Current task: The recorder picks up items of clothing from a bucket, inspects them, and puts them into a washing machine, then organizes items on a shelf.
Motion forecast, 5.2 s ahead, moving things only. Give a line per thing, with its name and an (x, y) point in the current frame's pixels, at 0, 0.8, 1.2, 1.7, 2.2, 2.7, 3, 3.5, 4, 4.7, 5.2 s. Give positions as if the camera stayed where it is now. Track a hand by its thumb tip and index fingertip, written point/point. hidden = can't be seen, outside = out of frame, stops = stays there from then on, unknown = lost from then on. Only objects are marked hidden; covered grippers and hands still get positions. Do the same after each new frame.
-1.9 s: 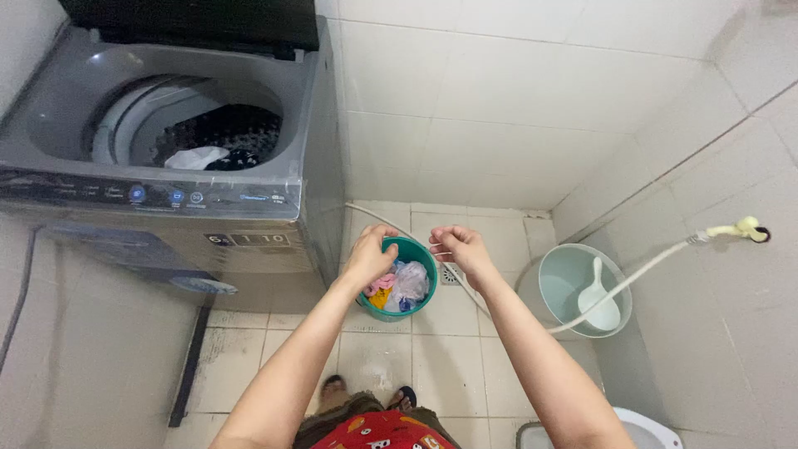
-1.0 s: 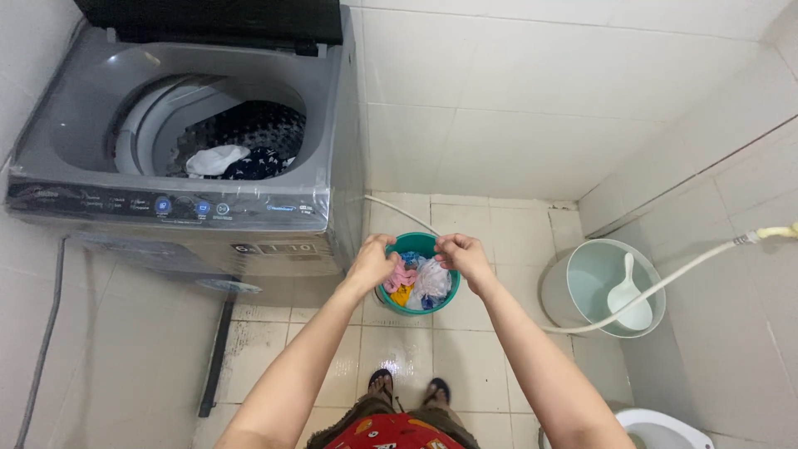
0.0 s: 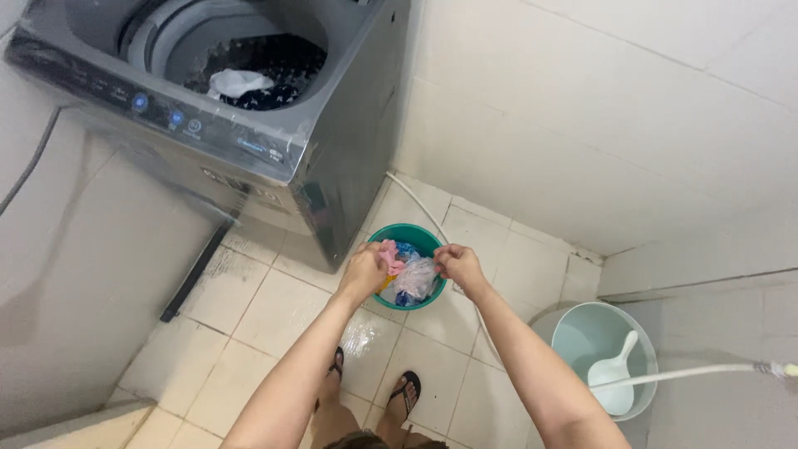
pink garment: (390, 258) (390, 258) (390, 258) (393, 262) (392, 259) (399, 263) (406, 273) (407, 268) (396, 237) (395, 270) (385, 276)
left hand: (381, 260)/(384, 245) (371, 266)/(375, 256) (370, 268)/(373, 260) (373, 272)/(375, 263) (376, 275)/(377, 265) (379, 277)/(382, 265) (381, 274)/(385, 261) (385, 275)/(389, 257) (392, 249)/(398, 241) (386, 247)/(391, 248) (398, 252)/(398, 241)
right hand: (439, 254)/(434, 254) (409, 267)/(406, 265) (401, 272)/(397, 270) (389, 285)/(388, 277) (394, 274)/(395, 271) (410, 261)/(409, 260) (420, 259)/(414, 261) (425, 249)/(419, 250) (424, 235)/(420, 232) (441, 284)/(445, 268) (401, 261)/(399, 267)

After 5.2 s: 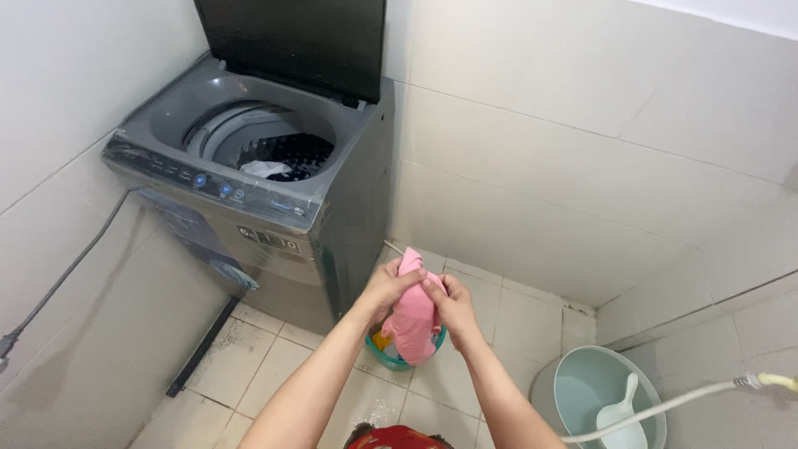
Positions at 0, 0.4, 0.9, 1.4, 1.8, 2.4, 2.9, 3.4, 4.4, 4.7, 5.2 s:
pink garment: (413, 312) (420, 287) (432, 278) (435, 276) (420, 295) (435, 271) (452, 272) (446, 260) (432, 298) (432, 279) (452, 272)
left hand: (423, 271)/(422, 266) (388, 255)/(387, 255) (372, 248)/(372, 248) (409, 246)/(415, 231) (430, 243)/(429, 229) (410, 265)/(417, 262) (430, 315)/(432, 308) (450, 309)/(417, 324) (435, 252)/(440, 257) (435, 242)/(437, 249) (416, 233)/(415, 244)
right hand: (427, 280)/(425, 287) (455, 258)/(448, 264) (474, 241)/(469, 244) (469, 257)/(468, 256) (429, 287)/(447, 248) (446, 237)/(437, 232) (470, 214)/(461, 207) (474, 205)/(465, 199) (446, 242)/(440, 243) (441, 237)/(441, 239) (467, 214)/(464, 218)

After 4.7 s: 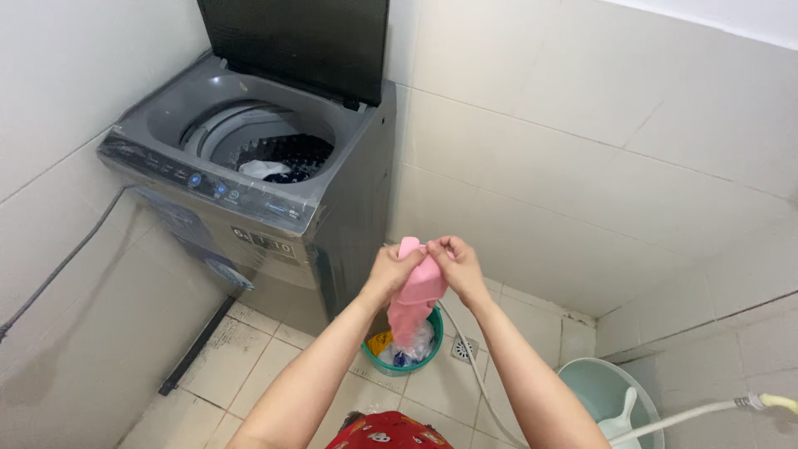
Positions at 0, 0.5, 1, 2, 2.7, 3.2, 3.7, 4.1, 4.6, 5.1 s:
pink garment: (416, 287) (437, 282) (445, 276) (428, 267) (447, 275) (428, 281) (420, 310) (448, 266) (471, 267) (444, 266)
left hand: (424, 249)/(426, 256) (405, 240)/(404, 250) (412, 241)/(418, 230) (427, 227)/(434, 219) (437, 268)/(439, 264) (443, 255)/(449, 247) (446, 223)/(442, 220) (437, 272)/(436, 267) (384, 282)/(381, 278) (424, 232)/(429, 218)
right hand: (430, 244)/(431, 247) (456, 223)/(454, 227) (479, 222)/(478, 223) (450, 240)/(446, 231) (474, 214)/(470, 205) (468, 225)/(467, 222) (440, 246)/(440, 251) (490, 207)/(481, 215) (588, 178)/(570, 186) (499, 217)/(502, 219)

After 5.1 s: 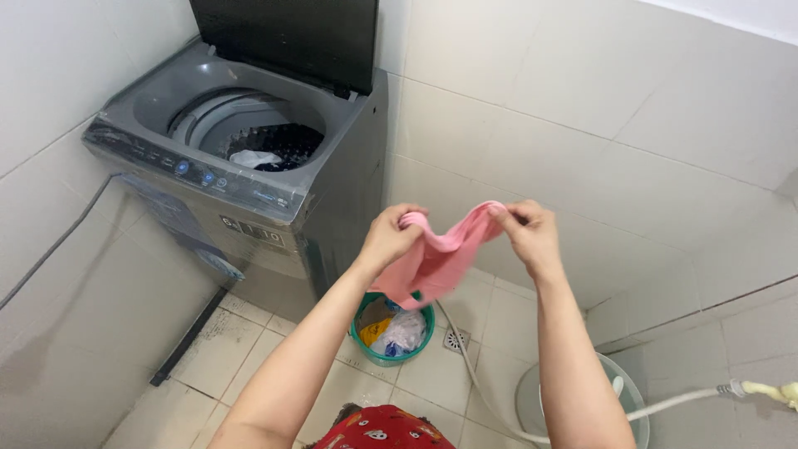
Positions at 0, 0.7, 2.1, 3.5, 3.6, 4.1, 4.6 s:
pink garment: (436, 259) (448, 249) (375, 271) (238, 270) (238, 259) (250, 209) (215, 155)
left hand: (418, 225)/(422, 211) (459, 191)/(456, 193) (309, 195)/(306, 204) (145, 188)/(163, 186) (146, 178)/(164, 175) (178, 141)/(186, 123) (197, 129)/(188, 93)
right hand: (493, 211)/(496, 213) (422, 256)/(451, 220) (439, 254)/(431, 248) (303, 217)/(288, 205) (305, 209)/(289, 196) (296, 154)/(277, 143) (243, 103)/(222, 88)

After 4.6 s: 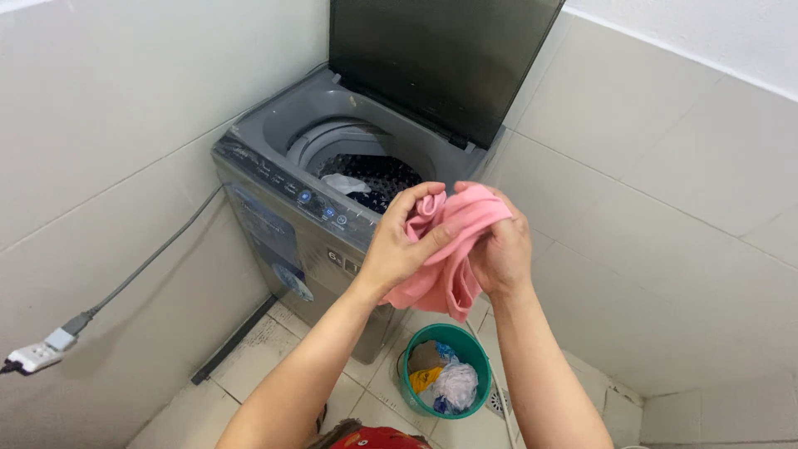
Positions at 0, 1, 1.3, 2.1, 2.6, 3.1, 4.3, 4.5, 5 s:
pink garment: (446, 249) (401, 164) (403, 153) (409, 224) (409, 224) (409, 224) (409, 224) (409, 224) hidden
left hand: (453, 230)/(438, 189) (373, 112)/(352, 44) (375, 98)/(368, 47) (409, 165)/(410, 130) (407, 157)/(411, 139) (404, 178)/(412, 160) (480, 240)/(488, 221) (493, 259)/(501, 238) (515, 311)/(522, 288)
right hand: (486, 205)/(467, 186) (381, 94)/(372, 67) (374, 107)/(383, 68) (413, 155)/(421, 130) (418, 164)/(416, 155) (418, 189)/(417, 179) (501, 253)/(496, 243) (517, 270)/(510, 259) (549, 325)/(539, 309)

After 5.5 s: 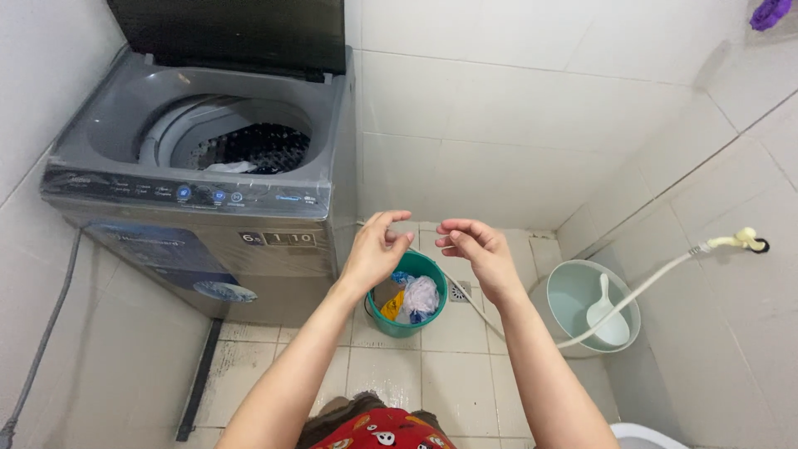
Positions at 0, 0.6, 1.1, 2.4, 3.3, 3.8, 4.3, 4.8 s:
white garment: (421, 296) (421, 296) (421, 296) (421, 296) (421, 296) (421, 296) (439, 310) (444, 312)
left hand: (410, 236)/(407, 215) (408, 260)/(408, 240) (385, 281)/(386, 261) (441, 270)/(434, 254) (440, 282)/(437, 273) (434, 296)/(432, 286) (428, 302)/(427, 294) (427, 306)/(425, 298)
right hand: (455, 232)/(444, 224) (459, 257)/(448, 249) (445, 279)/(436, 270) (481, 258)/(471, 256) (458, 275)/(453, 274) (452, 294)/(447, 293) (443, 315)/(442, 311) (445, 330)/(447, 321)

